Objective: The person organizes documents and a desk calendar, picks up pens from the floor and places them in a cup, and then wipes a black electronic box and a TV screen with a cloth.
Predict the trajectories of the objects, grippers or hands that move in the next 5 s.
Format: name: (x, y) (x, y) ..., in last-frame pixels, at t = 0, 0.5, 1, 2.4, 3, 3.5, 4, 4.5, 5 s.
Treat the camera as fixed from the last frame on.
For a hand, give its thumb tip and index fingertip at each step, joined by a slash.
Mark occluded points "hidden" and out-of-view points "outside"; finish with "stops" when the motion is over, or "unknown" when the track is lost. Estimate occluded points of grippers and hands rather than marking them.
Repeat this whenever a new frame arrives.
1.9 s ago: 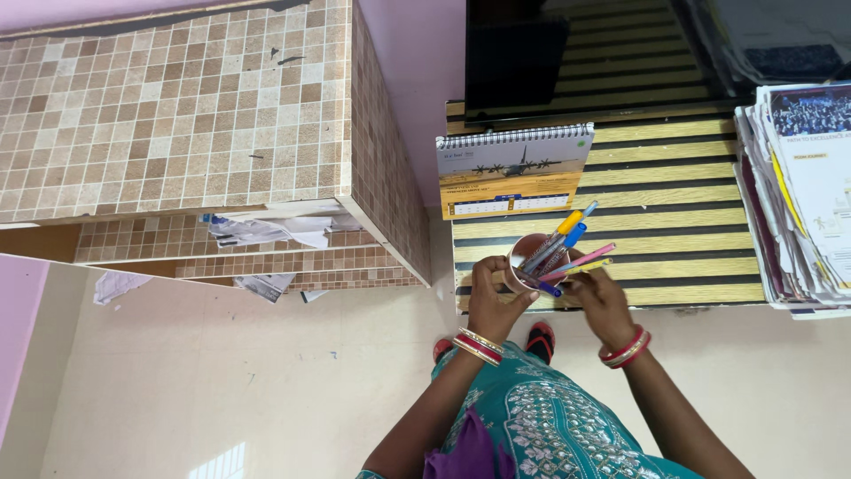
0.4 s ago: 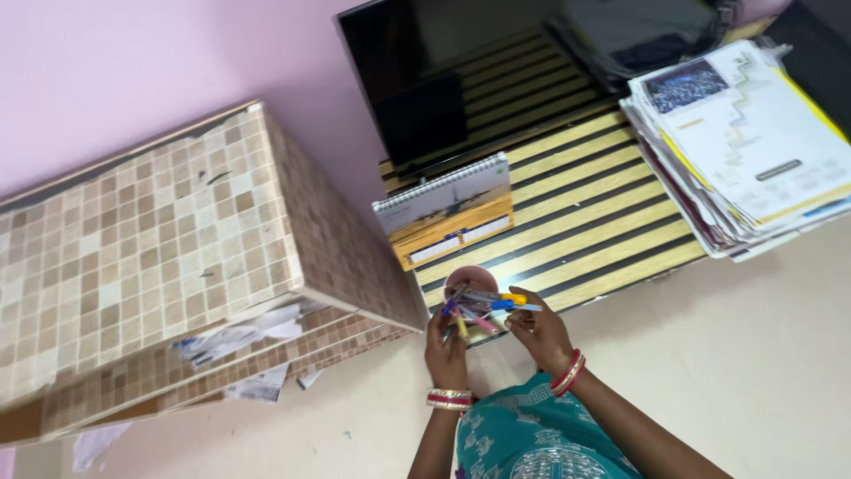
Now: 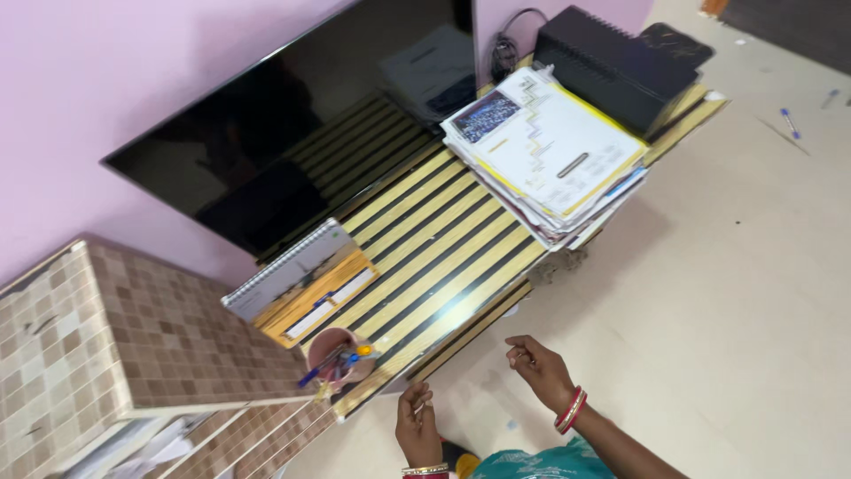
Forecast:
pen with dark blue cap: (790, 124) (790, 124) (790, 124) (790, 124) (744, 136) (748, 105) (790, 92) (833, 83) outside
light blue pen with blue cap: (830, 98) (830, 98) (830, 98) (830, 98) (796, 86) (792, 82) (803, 69) outside outside
white pen with brown cap: hidden (822, 114) (822, 114) (822, 114) (822, 114) (799, 119) (791, 102) (823, 108) (838, 114)
left hand: (426, 405)/(418, 385) (665, 329)/(666, 323) (734, 189)/(734, 186) (765, 138)/(761, 136) (732, 158)/(730, 155) (737, 136)/(734, 133) (804, 115)/(794, 118) (830, 115)/(824, 118) (844, 124)/(840, 125)
right hand: (516, 359)/(508, 342) (749, 355)/(734, 348) outside (799, 144)/(803, 150) (790, 138)/(799, 131) (797, 130)/(801, 131) (794, 124)/(787, 122) (824, 122)/(813, 124) (839, 138)/(820, 140)

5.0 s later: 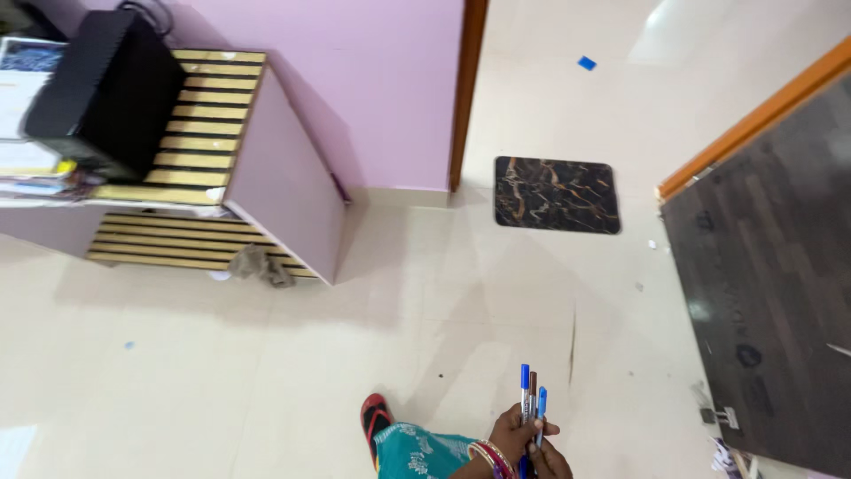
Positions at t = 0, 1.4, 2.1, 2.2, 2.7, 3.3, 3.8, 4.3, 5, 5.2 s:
pen with dark blue cap: (525, 392) outside outside outside outside outside outside stops
light blue pen with blue cap: (541, 412) outside outside outside outside outside stops
white pen with brown cap: (533, 398) outside outside outside outside outside stops
left hand: (539, 418)/(541, 416) outside outside outside outside outside outside outside outside outside
right hand: (526, 430)/(522, 413) (11, 241)/(21, 237) outside outside outside outside outside outside outside outside

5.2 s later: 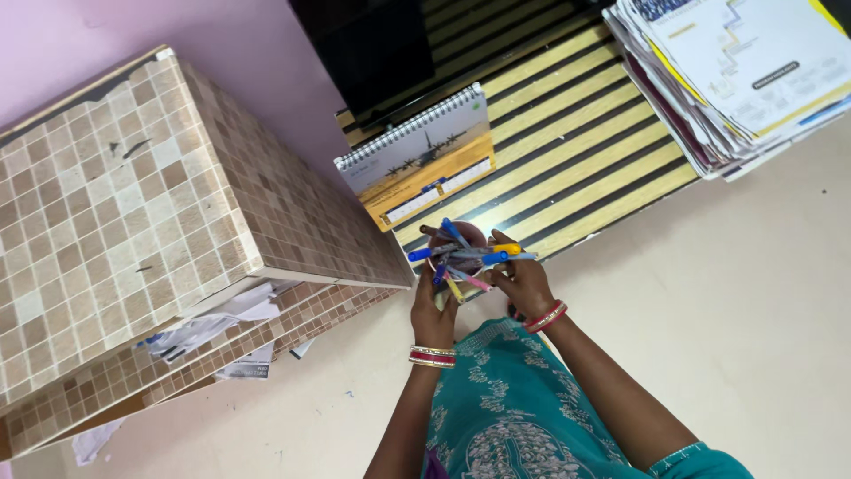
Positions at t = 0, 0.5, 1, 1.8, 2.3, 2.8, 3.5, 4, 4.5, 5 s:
pink pen cup: (457, 253) (624, 296) stops
left hand: (457, 294)/(427, 259) (462, 342)/(442, 307) (446, 468)/(445, 444) outside/(460, 467) (507, 469)/(499, 449) outside/(573, 461) (694, 364)/(679, 351) outside outside (511, 412)/(495, 404)
right hand: (490, 277)/(496, 233) (501, 342)/(507, 313) outside outside outside outside outside outside (721, 356)/(706, 347) (619, 311)/(609, 307)

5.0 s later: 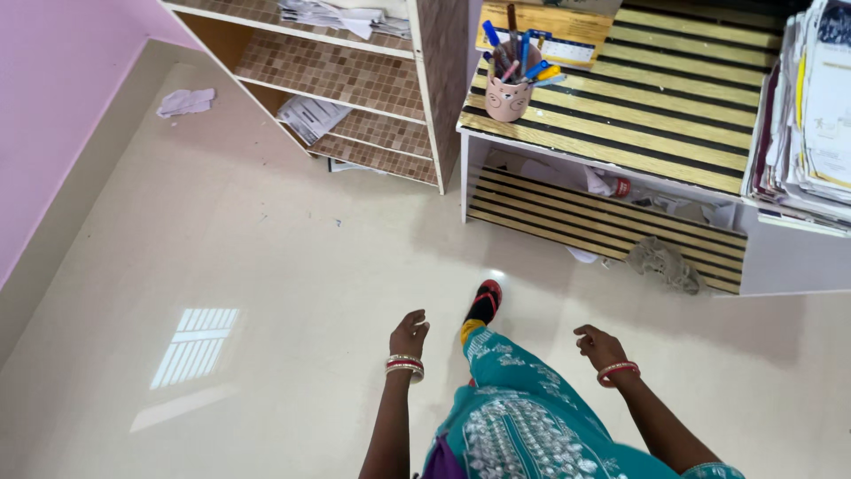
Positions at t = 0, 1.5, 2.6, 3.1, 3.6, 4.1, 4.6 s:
pink pen cup: (508, 96) (508, 96) (528, 100) (533, 105) (532, 107) stops
slim pale blue pen: (545, 81) (545, 81) (563, 119) (563, 84) (553, 87) stops
left hand: (426, 324)/(421, 312) (492, 102)/(490, 81) (507, 127)/(510, 108) (501, 118)/(506, 105) (501, 121)/(511, 99) (504, 106)/(513, 91) (498, 110)/(507, 94)
right hand: (579, 337)/(574, 331) (581, 88)/(598, 56) (578, 109)/(594, 93) (596, 46)/(607, 23) (563, 129)/(558, 98) (588, 83)/(592, 77) (561, 83)/(562, 72)

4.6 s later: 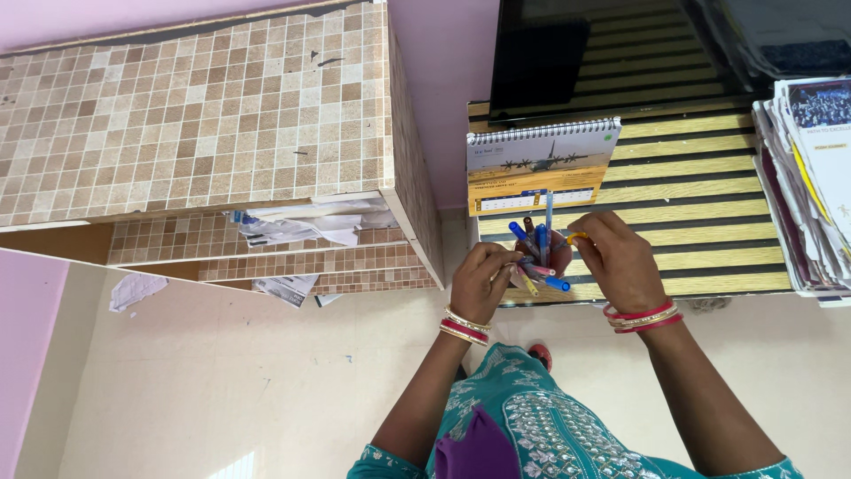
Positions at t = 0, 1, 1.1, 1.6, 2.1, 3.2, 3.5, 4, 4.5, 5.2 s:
spiral desk calendar: (540, 166) (540, 166) (540, 166) (540, 166) (540, 166) (550, 161) (554, 156) (537, 163) stops
pen with orange-yellow cap: (569, 241) (576, 268) stops
clear pen with bright blue cap: (549, 279) (560, 279) (570, 275) (534, 286) stops
left hand: (510, 268)/(517, 253) (531, 269)/(542, 252) (512, 259)/(514, 243) (496, 270)/(495, 241) (493, 272)/(489, 237) (466, 178)/(456, 163) (471, 174)/(461, 158) (466, 184)/(457, 166) (468, 184)/(457, 167) (475, 195)/(455, 178)
right hand: (577, 240)/(573, 230) (580, 288)/(581, 276) (597, 286)/(598, 273) (568, 294)/(574, 280) (577, 274)/(577, 251) (569, 183)/(590, 155) (575, 180)/(597, 151) (567, 186)/(582, 161) (571, 187)/(581, 166) (576, 190)/(594, 163)

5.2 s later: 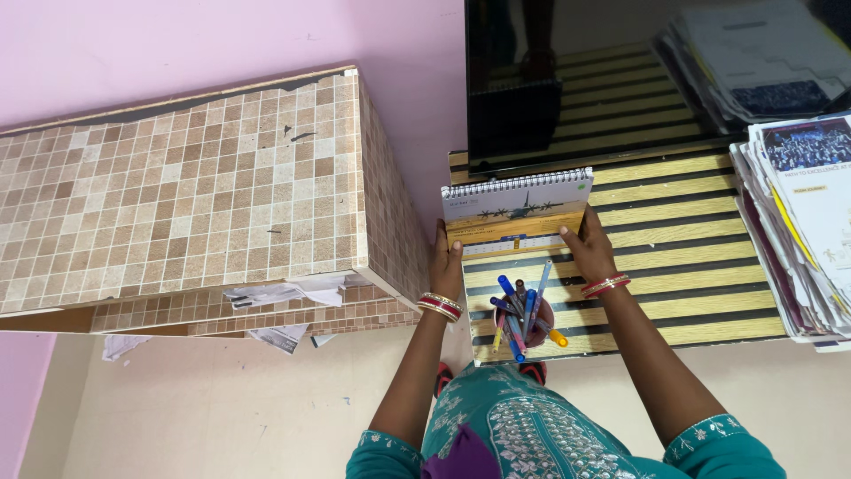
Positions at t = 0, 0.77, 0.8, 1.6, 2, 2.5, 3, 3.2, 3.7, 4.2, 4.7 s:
pink pen cup: (524, 319) (524, 319) (524, 319) (524, 319) (524, 319) (524, 319) (516, 314) (517, 316) (499, 310) (466, 279) (466, 279)
left hand: (459, 239)/(440, 220) (467, 259)/(447, 236) (467, 258)/(447, 236) (466, 244)/(447, 225) (465, 233)/(447, 213) (477, 305)/(460, 269) (491, 320)/(485, 289) (492, 325)/(487, 295) (493, 355)/(473, 315) (587, 431)/(561, 382) (697, 474)/(683, 421)
right hand: (559, 229)/(576, 201) (569, 249)/(585, 217) (569, 250)/(585, 218) (569, 239)/(586, 205) (565, 235)/(581, 200) (575, 321)/(582, 280) (523, 342)/(535, 293) (524, 343)/(537, 296) (527, 367)/(544, 328) (651, 469)/(665, 435) outside

